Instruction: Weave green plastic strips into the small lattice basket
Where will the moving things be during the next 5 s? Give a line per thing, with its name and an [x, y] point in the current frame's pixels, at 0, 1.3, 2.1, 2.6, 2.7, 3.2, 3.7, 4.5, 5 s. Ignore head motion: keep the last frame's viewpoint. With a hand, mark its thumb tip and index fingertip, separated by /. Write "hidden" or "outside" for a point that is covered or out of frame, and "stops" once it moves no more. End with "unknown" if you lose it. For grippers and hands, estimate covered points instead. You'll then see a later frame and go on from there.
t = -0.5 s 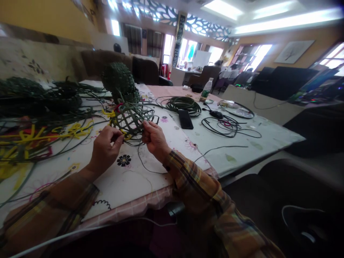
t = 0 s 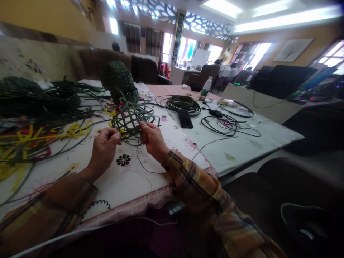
small green lattice basket: [131, 121] [138, 117] [128, 126] [130, 129] [129, 130] [129, 133] stops
right hand: [138, 120]/[144, 128] [152, 113]/[158, 121] [144, 117]/[149, 124] [146, 123]/[154, 127] [147, 124]/[154, 128] [143, 125]/[151, 132] [143, 126]/[150, 132] [144, 122]/[153, 129] [143, 122]/[151, 129]

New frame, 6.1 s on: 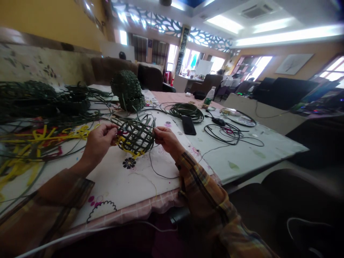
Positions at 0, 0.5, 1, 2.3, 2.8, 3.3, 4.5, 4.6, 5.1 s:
small green lattice basket: [136, 136] [138, 137] [137, 140] [141, 148] stops
left hand: [118, 130]/[118, 129] [121, 131]/[115, 130] [127, 138]/[129, 135] [132, 154]/[132, 153] unknown
right hand: [150, 127]/[157, 134] [153, 127]/[159, 135] [156, 132]/[161, 138] stops

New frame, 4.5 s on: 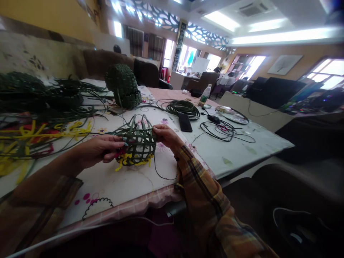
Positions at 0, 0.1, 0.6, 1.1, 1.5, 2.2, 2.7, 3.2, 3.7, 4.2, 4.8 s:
small green lattice basket: [138, 143] [137, 143] [137, 143] [138, 143] [138, 143] [138, 143] [137, 144] [138, 145] [138, 135] [138, 134] [138, 132]
left hand: [130, 145]/[130, 147] [129, 146]/[129, 148] [128, 146]/[128, 148] [128, 144]/[128, 144] [126, 146]/[126, 146] [122, 147]/[127, 146] [128, 144]/[125, 148] [123, 148]/[124, 154] [124, 134]/[117, 129] [118, 130]/[117, 136] [120, 132]/[123, 131]
right hand: [150, 128]/[157, 135] [151, 129]/[157, 135] [151, 129]/[158, 134] [153, 127]/[158, 134] [152, 127]/[157, 134] [151, 129]/[157, 135] [152, 129]/[157, 135] [151, 127]/[158, 134] [154, 122]/[157, 130] stops

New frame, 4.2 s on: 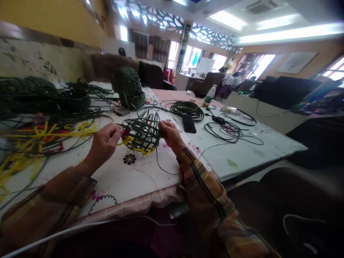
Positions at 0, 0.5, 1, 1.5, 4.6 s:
small green lattice basket: [142, 134] [142, 133] [141, 133] [140, 131] [123, 146]
left hand: [123, 130]/[122, 136] [124, 132]/[127, 131] [124, 132]/[126, 132] [123, 133]/[120, 133] unknown
right hand: [158, 121]/[162, 129] [158, 122]/[160, 130] [157, 122]/[160, 130] [152, 125]/[159, 133] [128, 164]/[133, 170]

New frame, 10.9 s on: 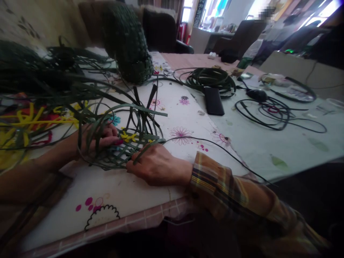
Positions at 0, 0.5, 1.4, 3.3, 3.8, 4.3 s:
small green lattice basket: [121, 138] [120, 139] [124, 137] [125, 126] [123, 142] [120, 140]
left hand: [119, 140]/[112, 146] [121, 143]/[122, 146] unknown
right hand: [135, 164]/[133, 169] [135, 165]/[133, 170] [135, 164]/[134, 169] [138, 156]/[144, 164] [131, 166]/[136, 171] [131, 165]/[136, 171]

